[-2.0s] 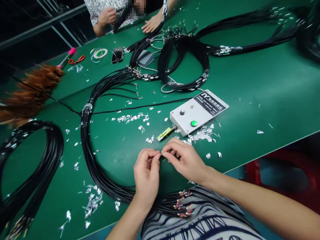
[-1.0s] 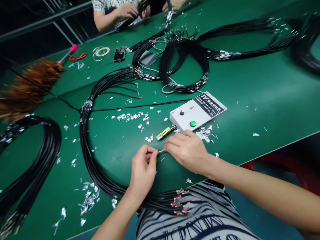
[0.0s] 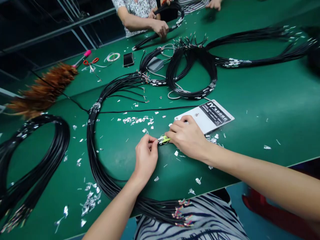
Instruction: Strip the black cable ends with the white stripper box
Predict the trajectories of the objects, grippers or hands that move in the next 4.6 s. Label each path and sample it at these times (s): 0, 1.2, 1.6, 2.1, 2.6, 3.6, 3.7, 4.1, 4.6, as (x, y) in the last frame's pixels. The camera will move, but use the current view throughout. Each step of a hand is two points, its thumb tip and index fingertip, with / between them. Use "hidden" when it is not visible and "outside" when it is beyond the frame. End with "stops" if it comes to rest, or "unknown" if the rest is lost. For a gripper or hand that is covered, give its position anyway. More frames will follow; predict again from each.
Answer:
black cable: (122, 181) (118, 187) (113, 165) (132, 161) stops
black cable: hidden hidden hidden (128, 201) (135, 171) (129, 179) (128, 179) (129, 179) (127, 183)
left hand: (157, 140)/(157, 145) (152, 142)/(149, 147) (99, 119)/(101, 121) (145, 196)/(147, 208) (189, 170)/(194, 177) (170, 161)/(165, 156) (170, 161)/(165, 154) (168, 162)/(163, 154) (169, 161)/(167, 159)
right hand: (171, 134)/(172, 138) (205, 139)/(201, 144) (192, 163)/(185, 166) (183, 168)/(177, 168) (206, 146)/(191, 155) (170, 160)/(171, 163) (171, 159)/(170, 160) (167, 158)/(166, 161) (167, 161)/(170, 167)

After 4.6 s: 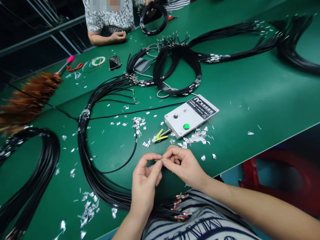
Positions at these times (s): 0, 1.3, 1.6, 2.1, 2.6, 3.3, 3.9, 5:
black cable: (122, 187) (116, 190) (119, 187) (118, 187) (116, 189) (118, 188) (106, 195) (109, 132)
left hand: (161, 159)/(160, 158) (152, 139)/(149, 145) (154, 139)/(150, 144) (154, 138)/(150, 144) (155, 138)/(150, 144) (154, 138)/(150, 144) (147, 146)/(145, 152) (118, 137)/(114, 137)
right hand: (159, 160)/(163, 164) (164, 130)/(165, 136) (165, 129)/(166, 135) (165, 130)/(165, 135) (162, 129)/(165, 136) (189, 130)/(185, 133) (187, 141)/(181, 142) (176, 175)/(174, 179)

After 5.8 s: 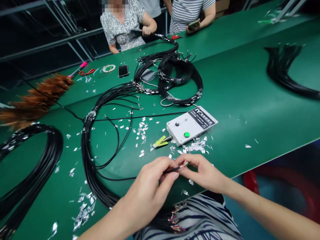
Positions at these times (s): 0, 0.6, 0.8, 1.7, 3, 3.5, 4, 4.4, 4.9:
black cable: (122, 179) (120, 188) (121, 187) (119, 190) (119, 186) (118, 187) (118, 188) (132, 190) (113, 192)
left hand: (175, 171)/(178, 176) (163, 166)/(163, 172) (161, 165)/(162, 172) (157, 159)/(154, 164) (156, 143)/(151, 148) (155, 143)/(151, 147) (153, 144)/(149, 148) (143, 145)/(139, 151) (151, 148)/(147, 154)
right hand: (175, 170)/(170, 173) (163, 162)/(159, 158) (159, 162)/(160, 161) (161, 160)/(160, 163) (165, 138)/(166, 142) (167, 139)/(165, 138) (193, 142)/(191, 147) (187, 152)/(183, 153) (164, 140)/(161, 141)

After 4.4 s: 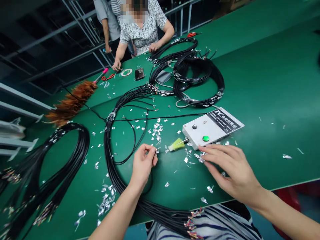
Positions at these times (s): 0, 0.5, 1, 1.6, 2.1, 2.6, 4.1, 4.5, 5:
black cable: (149, 189) (132, 187) (134, 185) (134, 187) (138, 185) (131, 187) (138, 136) stops
black cable: hidden hidden hidden hidden hidden hidden (132, 199) (135, 184) (138, 192)
left hand: (158, 146)/(154, 151) (167, 149)/(162, 154) (170, 145)/(165, 150) (171, 145)/(166, 149) (170, 145)/(166, 149) (166, 150)/(162, 156) (146, 199)/(147, 209) (181, 183)/(181, 184) (190, 167)/(181, 172)
right hand: (206, 156)/(201, 157) (180, 141)/(177, 142) (180, 139)/(182, 145) (181, 141)/(181, 145) (217, 147)/(213, 149) (202, 156)/(198, 154) (186, 176)/(184, 178) (187, 160)/(181, 163) (187, 160)/(181, 157)

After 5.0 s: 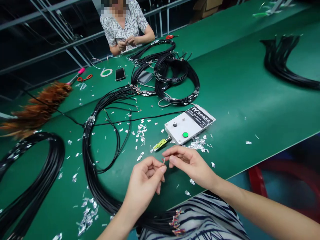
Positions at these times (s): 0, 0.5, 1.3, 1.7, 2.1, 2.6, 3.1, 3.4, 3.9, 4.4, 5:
left hand: (171, 165)/(163, 171) (164, 161)/(165, 167) (159, 160)/(159, 168) (161, 163)/(160, 173) (162, 163)/(160, 174) (160, 162)/(158, 163) (155, 169)/(158, 170) (155, 168)/(159, 171) (155, 161)/(154, 166) (150, 159)/(150, 164) (151, 148)/(149, 152)
right hand: (167, 158)/(163, 156) (163, 160)/(158, 158) (159, 163)/(159, 158) (155, 161)/(155, 163) (157, 162)/(158, 162) (158, 165)/(161, 169) (161, 164)/(161, 170) (162, 164)/(162, 170) (160, 162)/(157, 156) (163, 146)/(162, 146) (164, 139)/(163, 144)

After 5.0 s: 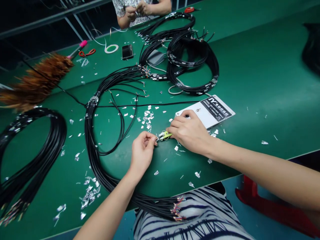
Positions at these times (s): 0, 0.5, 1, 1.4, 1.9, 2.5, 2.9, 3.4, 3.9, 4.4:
black cable: (118, 179) (119, 179) (120, 177) (115, 181) (128, 172) (133, 152) stops
black cable: hidden hidden hidden hidden hidden (130, 196) (142, 182) (125, 177) stops
left hand: (158, 136)/(156, 141) (159, 136)/(158, 139) (160, 135)/(157, 139) (154, 138)/(151, 141) (125, 131)/(117, 134) (146, 211)/(145, 207) (148, 182)/(146, 185) (182, 159)/(181, 164) (178, 152)/(173, 156) (174, 151)/(173, 157)
right hand: (173, 129)/(171, 134) (175, 129)/(171, 133) (206, 128)/(201, 129) (207, 134)/(203, 136) (189, 159)/(182, 161) (178, 164)/(172, 165) (179, 160)/(174, 162) (188, 150)/(180, 152) (182, 155)/(172, 147) (174, 149)/(171, 145)

